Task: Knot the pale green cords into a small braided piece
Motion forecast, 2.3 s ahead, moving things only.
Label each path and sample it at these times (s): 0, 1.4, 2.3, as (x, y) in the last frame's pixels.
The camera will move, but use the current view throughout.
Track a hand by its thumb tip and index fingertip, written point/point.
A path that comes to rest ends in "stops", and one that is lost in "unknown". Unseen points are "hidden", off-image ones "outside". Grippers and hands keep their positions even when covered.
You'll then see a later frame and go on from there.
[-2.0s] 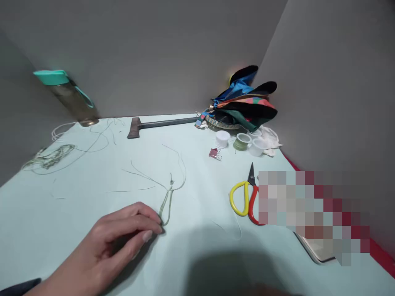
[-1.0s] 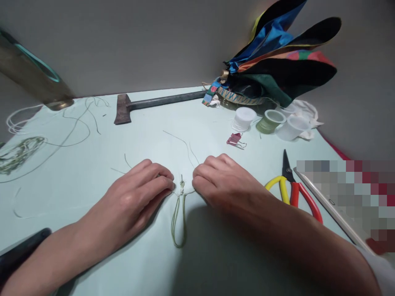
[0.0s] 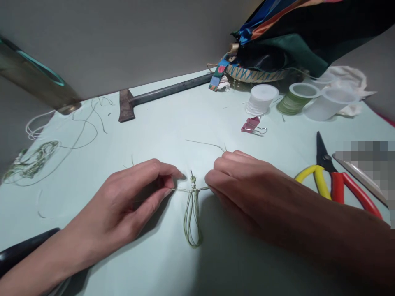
left hand: (169, 184)/(182, 182) (155, 167)/(170, 165) (163, 190)/(178, 192)
right hand: (218, 185)/(232, 206) (230, 192)/(226, 204) (221, 194)/(222, 210)

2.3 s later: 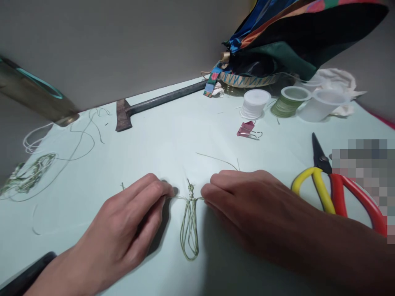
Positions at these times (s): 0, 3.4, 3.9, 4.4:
right hand: (220, 201)/(222, 219) (331, 192)/(290, 193) (361, 225)/(292, 202) (260, 232)/(244, 251)

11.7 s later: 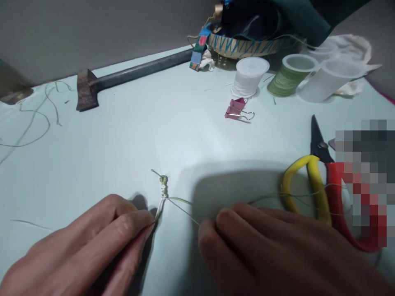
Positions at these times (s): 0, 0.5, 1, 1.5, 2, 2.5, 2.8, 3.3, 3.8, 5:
pale green and white braided cord piece: hidden hidden (163, 194) (163, 195) (166, 187) (169, 169) (156, 154) hidden hidden hidden

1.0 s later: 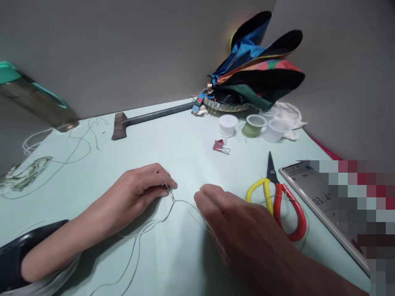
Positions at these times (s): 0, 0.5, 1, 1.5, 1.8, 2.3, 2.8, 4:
pale green and white braided cord piece: (172, 197) (171, 200) (173, 196) (175, 183) (170, 173) (164, 269) hidden (167, 287)
left hand: (165, 184)/(176, 192) (180, 194)/(174, 195) (178, 195)/(176, 191) (180, 197)/(175, 195) (179, 187)/(167, 192) (142, 259)/(172, 282) unknown
right hand: (233, 213)/(198, 205) (215, 210)/(196, 207) (213, 207)/(203, 215) (214, 207)/(205, 218) (215, 213)/(206, 227) (209, 234)/(186, 226) unknown

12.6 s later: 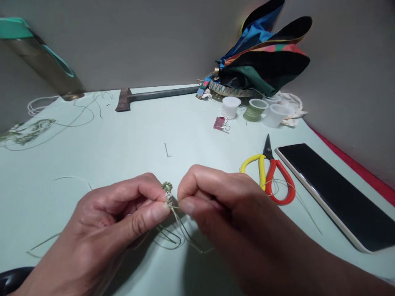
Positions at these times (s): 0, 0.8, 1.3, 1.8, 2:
pale green and white braided cord piece: (169, 199) (168, 194) (166, 197) (180, 212) (181, 208)
right hand: (183, 197)/(198, 228) (182, 207)/(196, 227) (176, 207)/(188, 215) (177, 201)/(194, 215) (178, 206)/(191, 209)

